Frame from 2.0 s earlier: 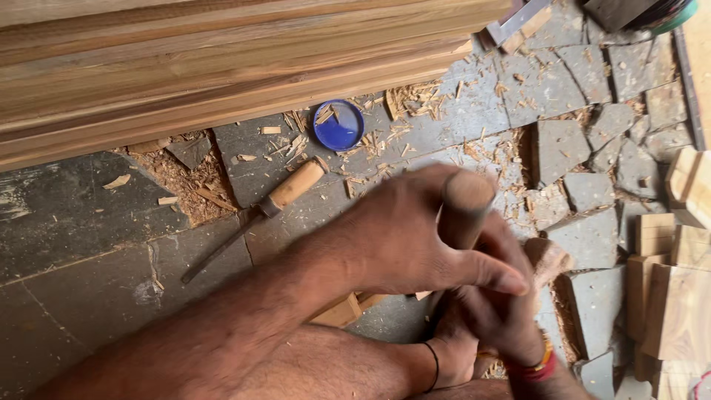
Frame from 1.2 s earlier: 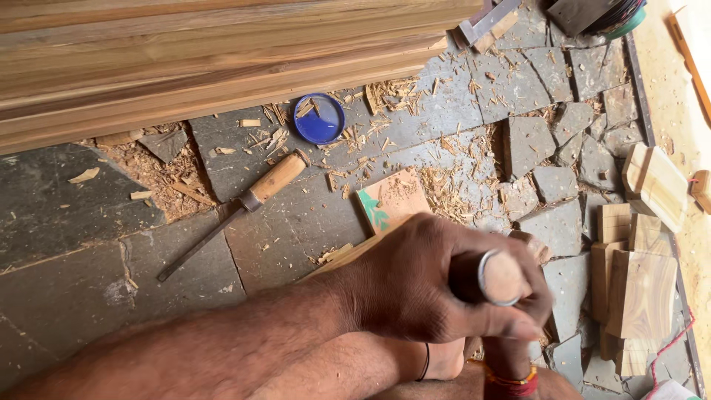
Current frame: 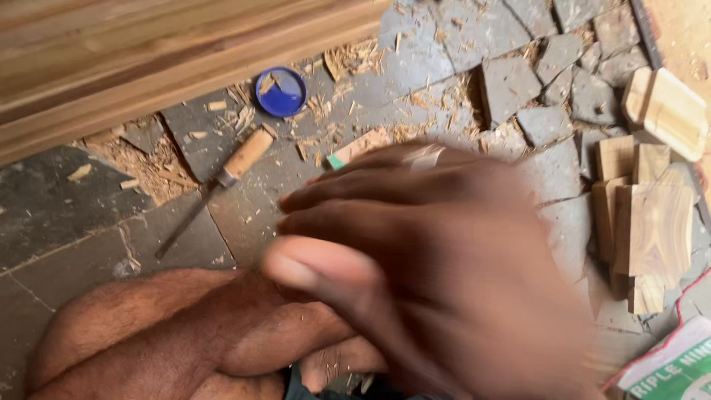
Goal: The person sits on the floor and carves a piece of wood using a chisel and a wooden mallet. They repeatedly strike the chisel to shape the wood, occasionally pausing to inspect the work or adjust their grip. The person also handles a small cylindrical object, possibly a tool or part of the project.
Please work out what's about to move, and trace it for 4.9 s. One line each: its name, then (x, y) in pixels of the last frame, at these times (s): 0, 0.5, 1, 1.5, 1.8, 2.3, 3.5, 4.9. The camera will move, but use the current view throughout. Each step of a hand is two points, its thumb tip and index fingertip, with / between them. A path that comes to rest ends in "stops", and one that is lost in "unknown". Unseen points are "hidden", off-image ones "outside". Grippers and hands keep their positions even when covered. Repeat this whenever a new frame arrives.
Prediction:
chisel with dark wooden handle and blue band: hidden hidden hidden (172, 134) (248, 196) (300, 142) (402, 205) hidden
long wooden beam with mortise slot: hidden hidden hidden (338, 237) (347, 235) (379, 206) hidden hidden
left hand: (478, 305)/(462, 291) (461, 308)/(442, 293) (473, 286)/(453, 276) (292, 177)/(286, 92) (355, 214)/(339, 177) (372, 187)/(355, 124) (444, 237)/(424, 225) (428, 240)/(436, 213)
right hand: (257, 241)/(310, 257) (276, 206)/(320, 225) (290, 177)/(307, 193) (428, 192)/(419, 186) (401, 198)/(402, 178) (408, 196)/(409, 171) (541, 168)/(557, 150) (336, 177)/(395, 207)

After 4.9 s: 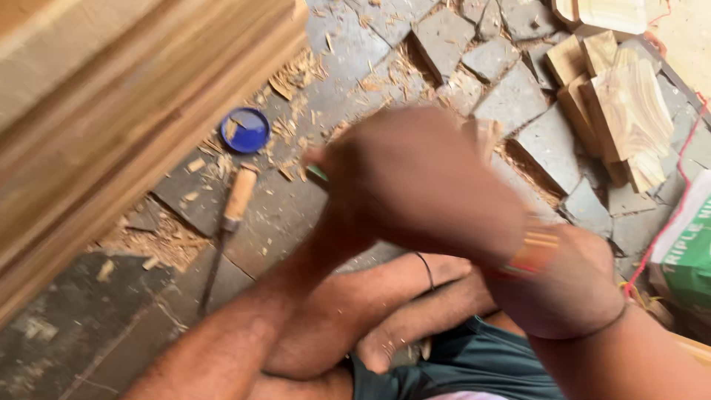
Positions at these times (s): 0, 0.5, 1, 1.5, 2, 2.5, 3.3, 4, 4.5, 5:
chisel with dark wooden handle and blue band: hidden (377, 165) (333, 161) (397, 191) hidden hidden (248, 249) (261, 237) (271, 228) (271, 228)
left hand: (419, 206)/(417, 179) (420, 190)/(407, 187) (407, 187)/(395, 171) (446, 213)/(424, 201) (441, 245)/(437, 222) (451, 221)/(444, 198) (292, 190)/(265, 187) (430, 244)/(424, 211) (476, 227)/(442, 162) (458, 176)/(411, 174)
right hand: (311, 186)/(369, 190) (406, 141)/(395, 147) (424, 170)/(425, 142) (445, 132)/(445, 122) (263, 226)/(287, 224) (288, 205)/(293, 205) (486, 187)/(479, 174) (604, 168)/(629, 156) (535, 72)/(544, 38) (525, 86)/(544, 66)

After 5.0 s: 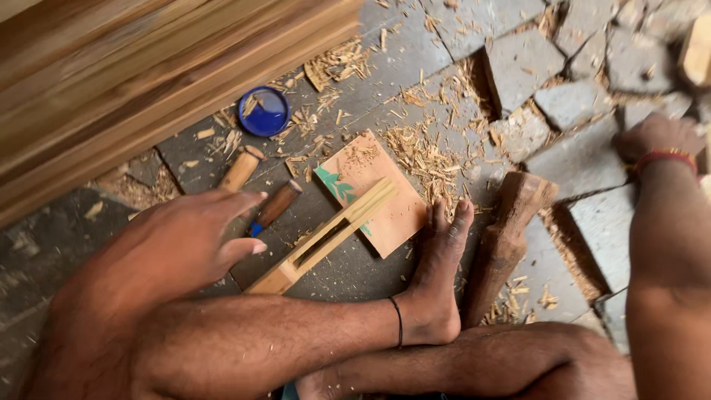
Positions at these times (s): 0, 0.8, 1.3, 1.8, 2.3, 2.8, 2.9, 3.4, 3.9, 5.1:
brown wooden board with tenons: hidden outside (440, 173) (322, 184) (271, 256) (245, 254) (238, 255) (293, 231) (297, 218) (340, 147)
left hand: (479, 233)/(433, 208) (511, 341)/(448, 198) (352, 227)/(353, 177) (305, 218)/(300, 192) (278, 237)/(253, 192) (273, 238)/(236, 173) (268, 245)/(233, 178) (310, 244)/(284, 203) (311, 231)/(289, 217) (290, 229)/(295, 185)
right hand: (612, 142)/(645, 126) outside unknown

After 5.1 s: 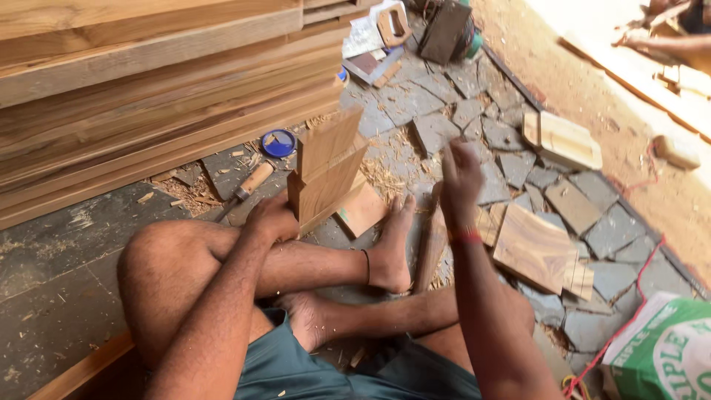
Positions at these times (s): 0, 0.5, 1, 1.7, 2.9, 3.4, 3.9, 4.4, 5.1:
wooden club mallet: (431, 242) (438, 218) (370, 99) (396, 140) (421, 225) (420, 228) (410, 210) (382, 184) (399, 163)
brown wooden board with tenons: (329, 169) (326, 171) (340, 172) (356, 178) (331, 196) (323, 171) (310, 173) (307, 160) (306, 154)
left hand: (291, 223)/(296, 195) (316, 202)/(303, 166) (320, 216)/(314, 190) (307, 226)/(330, 194) (311, 187)/(316, 201) (282, 145)/(315, 133) (310, 198)/(294, 170) (301, 192)/(291, 167) (300, 187)/(292, 155)
right hand: (445, 147)/(449, 139) (422, 233)/(451, 209) (405, 120)/(403, 100) (436, 144)/(414, 130) (413, 244)/(412, 241) (406, 248)/(421, 236) (388, 240)/(398, 218) (368, 207)/(396, 200) (387, 219)/(415, 203)

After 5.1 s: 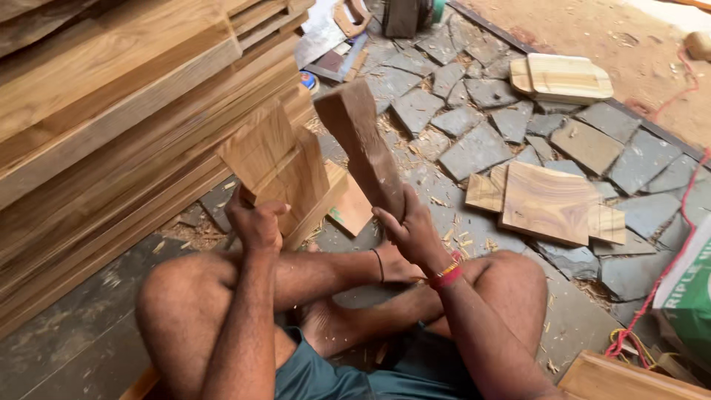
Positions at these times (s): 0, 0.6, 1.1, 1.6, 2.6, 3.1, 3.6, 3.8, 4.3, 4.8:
wooden club mallet: (369, 156) (364, 187) (367, 192) (407, 182) (406, 188) stops
brown wooden board with tenons: (278, 172) (277, 168) (265, 163) (277, 169) (294, 170) (300, 181) (293, 184) (297, 183) (296, 191) (307, 211)
left hand: (280, 205)/(265, 177) (276, 201)/(253, 166) (273, 200)/(256, 175) (284, 207)/(275, 191) (292, 219)/(284, 209) (298, 223)/(288, 210) (287, 199)/(295, 226) (280, 201)/(291, 222) (287, 214)/(290, 221) (290, 241)/(291, 234)
right hand: (377, 213)/(405, 188) (370, 220)/(405, 178) (380, 228)/(398, 211) (411, 205)/(416, 220) (404, 185)/(419, 172) (234, 138)/(268, 149) (210, 125)/(251, 126) (231, 131)/(259, 138) (215, 146)/(248, 149) (231, 160)/(263, 171)

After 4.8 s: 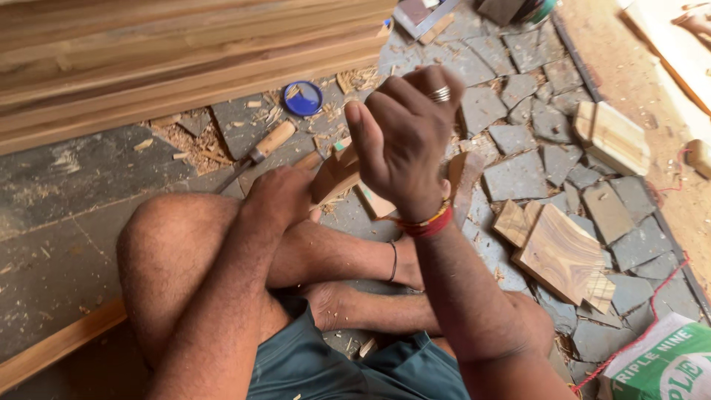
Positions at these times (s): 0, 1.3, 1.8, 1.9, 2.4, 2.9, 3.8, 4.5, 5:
brown wooden board with tenons: (342, 172) (402, 144) (415, 138) (408, 138) (375, 146) (327, 171) (294, 172) (248, 46) (558, 242)
left hand: (314, 199)/(315, 190) (352, 173)/(363, 139) (359, 169)/(368, 133) (356, 174)/(367, 136) (337, 171)/(351, 152) (318, 204)/(314, 174) (301, 175)/(279, 157) (314, 177)/(293, 138) (484, 183)/(471, 196)
right hand: (351, 100)/(368, 127) (423, 165)/(394, 132) (434, 143)/(403, 133) (433, 145)/(401, 132) (411, 148)/(392, 135) (383, 158)/(363, 141) (362, 158)/(344, 137) (325, 83)/(346, 9) (530, 213)/(553, 212)

